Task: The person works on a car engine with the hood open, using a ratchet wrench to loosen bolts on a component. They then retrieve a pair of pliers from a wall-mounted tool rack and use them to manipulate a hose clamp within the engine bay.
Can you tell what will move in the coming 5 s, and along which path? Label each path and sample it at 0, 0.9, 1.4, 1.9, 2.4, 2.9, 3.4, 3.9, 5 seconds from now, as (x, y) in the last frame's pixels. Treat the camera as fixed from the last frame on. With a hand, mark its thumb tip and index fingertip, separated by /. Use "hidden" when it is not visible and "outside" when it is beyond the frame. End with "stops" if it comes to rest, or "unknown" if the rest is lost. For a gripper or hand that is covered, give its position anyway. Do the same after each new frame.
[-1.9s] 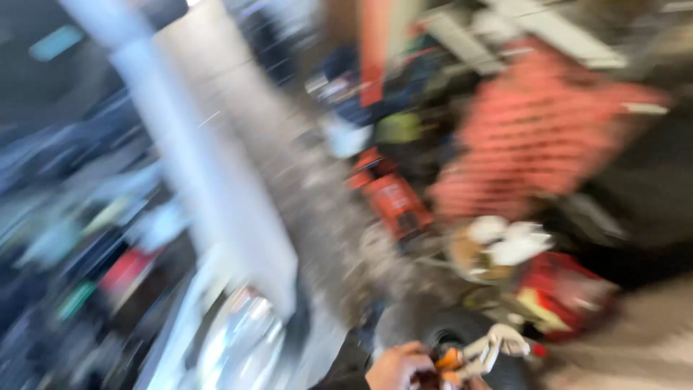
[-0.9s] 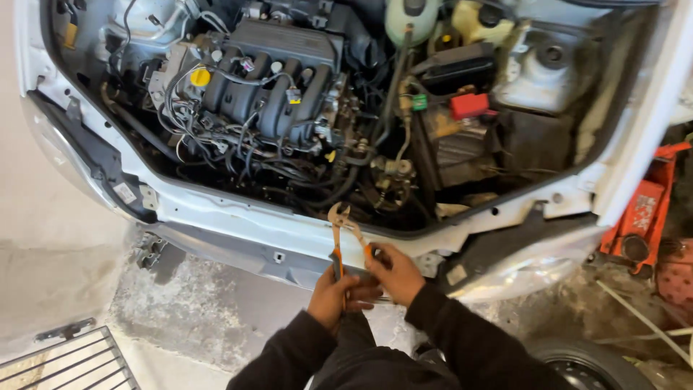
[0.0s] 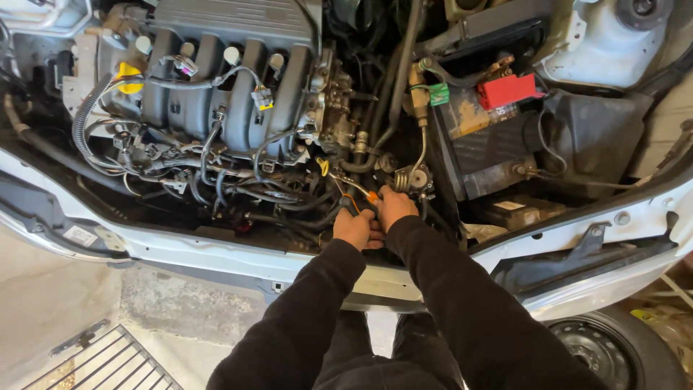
left hand: (371, 211)/(369, 211) (365, 203)/(357, 205) (357, 199)/(365, 197) (361, 195)/(368, 198) (364, 201)/(366, 208) (365, 198)/(376, 203) (365, 197)/(377, 203) (367, 198)/(379, 202) (367, 207)/(379, 208)
right hand: (376, 201)/(382, 195) (376, 198)/(378, 195) (379, 208)/(382, 193) (361, 239)/(390, 201) (369, 239)/(387, 208) (467, 195)/(491, 166) (479, 169)/(514, 146) (387, 238)/(419, 208) (367, 244)/(384, 235)

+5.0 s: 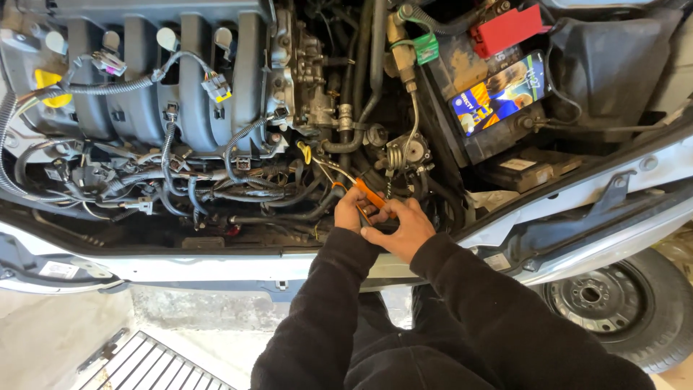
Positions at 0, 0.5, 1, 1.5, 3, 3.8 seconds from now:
left hand: (359, 191)/(372, 190) (356, 189)/(368, 188) (358, 199)/(357, 177) (356, 186)/(364, 190) (361, 188)/(367, 185) (362, 195)/(368, 202)
right hand: (364, 237)/(382, 222) (360, 240)/(378, 218) (360, 243)/(376, 230) (364, 236)/(383, 236) (372, 232)/(398, 227) (364, 234)/(379, 235)

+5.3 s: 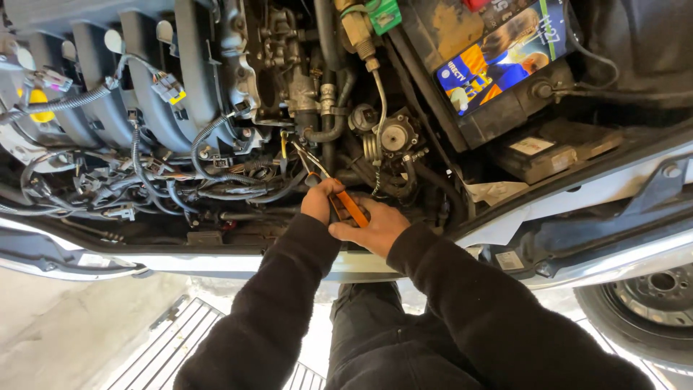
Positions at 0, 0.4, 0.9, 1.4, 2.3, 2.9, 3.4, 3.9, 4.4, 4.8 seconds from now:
orange-handled groove-joint pliers: (327, 182) (328, 181) (326, 182) (329, 179) (333, 164) (344, 158) (344, 158) (346, 161) (341, 175) (347, 176)
left hand: (335, 184)/(340, 186) (335, 184)/(346, 190) (339, 186)/(347, 193) (349, 187)/(354, 191) (350, 172)/(363, 185) (364, 166)/(373, 173) (365, 162)/(371, 175) (365, 166)/(375, 176) (359, 178)/(373, 180) (364, 184)/(374, 190)
right hand: (332, 233)/(351, 205) (339, 235)/(358, 195) (342, 234)/(365, 224) (346, 232)/(370, 227) (310, 138)/(324, 124) (308, 133)/(335, 132) (317, 138)/(332, 124) (313, 136)/(334, 126) (314, 139)/(330, 127) (323, 173)/(318, 161)

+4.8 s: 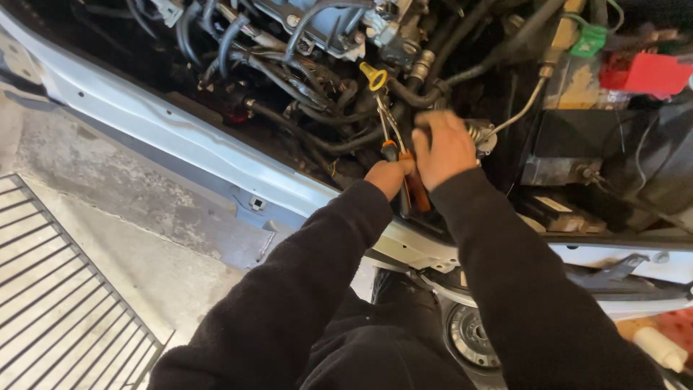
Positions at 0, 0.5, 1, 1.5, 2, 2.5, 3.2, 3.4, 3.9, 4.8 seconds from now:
orange-handled groove-joint pliers: (396, 148) (408, 153) (434, 192) (455, 230) (450, 229) (444, 240) (405, 156) (400, 145) (398, 135) (405, 131)
left hand: (411, 165)/(412, 175) (413, 168)/(417, 181) (418, 250)/(416, 219) (445, 263)/(439, 241) (433, 261)/(426, 278) (413, 265)/(394, 287) (396, 167)/(397, 171) (396, 153)/(394, 157) (396, 144)/(394, 146) (401, 138)/(399, 142)
right hand: (415, 135)/(415, 121) (429, 191)/(433, 173) (473, 229)/(482, 204) (496, 269)/(477, 240) (477, 268)/(455, 253) (482, 284)/(463, 262) (426, 183)/(432, 170) (423, 177)/(423, 159) (423, 171)/(425, 139) (428, 166)/(426, 143)

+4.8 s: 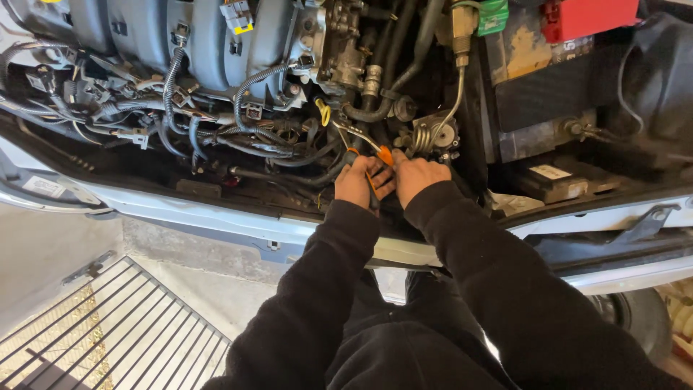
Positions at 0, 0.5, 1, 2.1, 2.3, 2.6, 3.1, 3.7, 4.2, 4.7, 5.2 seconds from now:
orange-handled groove-joint pliers: (370, 151) (371, 152) (372, 155) (370, 155) (370, 153) (365, 154) (356, 153) (353, 156) (374, 151) (370, 153) (379, 153)
left hand: (367, 160)/(368, 162) (376, 157)/(375, 157) (380, 151)/(389, 156) (386, 153)/(390, 158) (387, 155)/(390, 156) (387, 154)/(383, 156) (378, 167)/(373, 166) (373, 171)/(359, 167) (399, 152)/(393, 152) (400, 159)/(383, 155) (409, 157)/(391, 150)
right hand: (402, 175)/(397, 154) (398, 176)/(395, 155) (388, 165)/(387, 158) (398, 209)/(395, 165) (397, 208)/(395, 165) (398, 210)/(393, 168) (382, 218)/(381, 177) (373, 221)/(371, 182) (427, 203)/(428, 169) (373, 118)/(361, 104) (368, 117)/(353, 98)

